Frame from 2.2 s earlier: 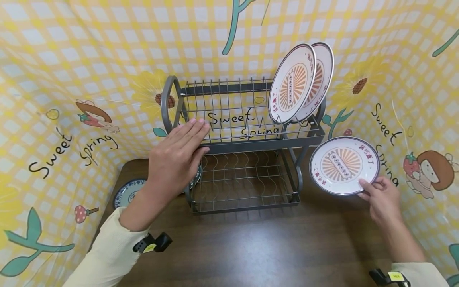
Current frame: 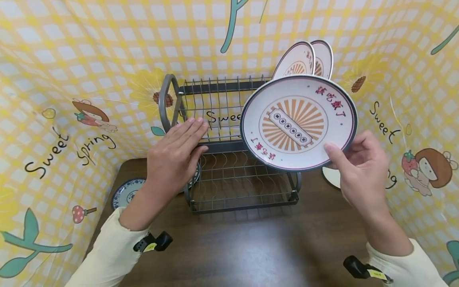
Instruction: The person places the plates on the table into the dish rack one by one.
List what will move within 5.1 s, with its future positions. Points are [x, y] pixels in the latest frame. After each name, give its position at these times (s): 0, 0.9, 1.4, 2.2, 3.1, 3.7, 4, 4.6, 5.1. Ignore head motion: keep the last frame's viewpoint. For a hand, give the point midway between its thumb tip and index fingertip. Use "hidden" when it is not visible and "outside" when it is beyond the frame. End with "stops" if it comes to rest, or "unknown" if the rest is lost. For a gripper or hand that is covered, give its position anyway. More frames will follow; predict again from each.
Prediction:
white plate with orange sunburst: [298, 123] [307, 66] [292, 63] [272, 75] [268, 81] [273, 82] stops
right hand: [323, 145] [321, 104] [306, 96] [279, 92] [273, 91] [273, 89] [277, 89] [275, 90] [301, 107]

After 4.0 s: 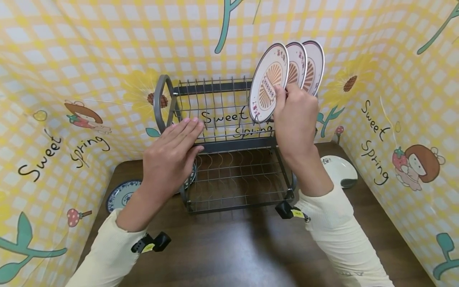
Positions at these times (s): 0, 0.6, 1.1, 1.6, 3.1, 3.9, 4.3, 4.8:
white plate with teal lettered rim: [191, 177] [191, 177] [191, 177] [191, 177] [191, 177] [173, 173] [172, 172] [161, 175]
right hand: [271, 89] [268, 90] [294, 106] [302, 127] [300, 133] stops

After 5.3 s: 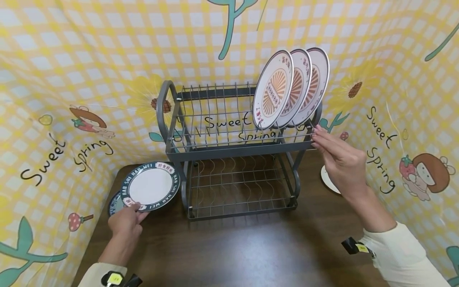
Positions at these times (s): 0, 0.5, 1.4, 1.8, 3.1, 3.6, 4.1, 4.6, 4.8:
white plate with teal lettered rim: [151, 187] [136, 199] hidden [159, 204] [218, 152] [231, 128] [253, 97] [265, 72] [267, 69]
left hand: [129, 204] [117, 212] [130, 203] [132, 190] [176, 148] [165, 136] [184, 142] [189, 144] [188, 144]
right hand: [304, 140] [304, 140] [304, 140] [305, 139] [251, 152] [267, 144] [287, 128] [292, 113] [287, 106]

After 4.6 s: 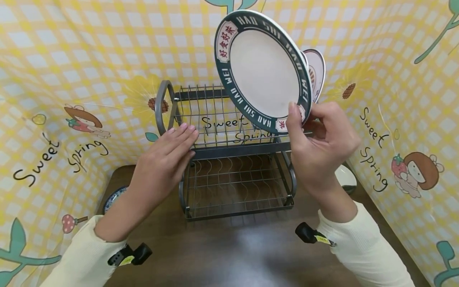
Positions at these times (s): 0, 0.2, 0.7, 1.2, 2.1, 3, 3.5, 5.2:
white plate with teal lettered rim: [263, 73] [265, 69] [255, 77] [252, 85] [249, 88] [255, 90] stops
right hand: [291, 111] [286, 104] [268, 96] [260, 96] [253, 92] [254, 94] [255, 98] [345, 182]

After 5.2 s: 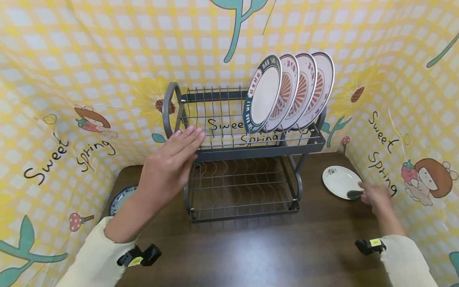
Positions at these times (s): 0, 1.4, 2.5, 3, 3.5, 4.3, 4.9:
cream plate with dark green patch: [343, 183] [345, 183] [351, 169] [347, 165] [339, 170] [325, 176] [301, 168]
right hand: [352, 186] [350, 194] [351, 178] [349, 173] [338, 173] [325, 173] [310, 168]

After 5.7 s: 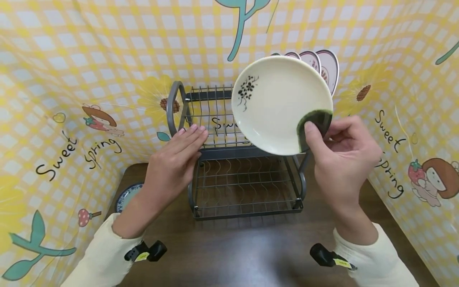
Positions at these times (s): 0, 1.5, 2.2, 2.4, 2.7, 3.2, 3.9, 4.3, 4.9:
cream plate with dark green patch: [282, 105] [242, 87] [239, 93] [241, 95] [243, 97] stops
right hand: [306, 129] [246, 92] [239, 91] [242, 91] [246, 95] [248, 98] [247, 102] stops

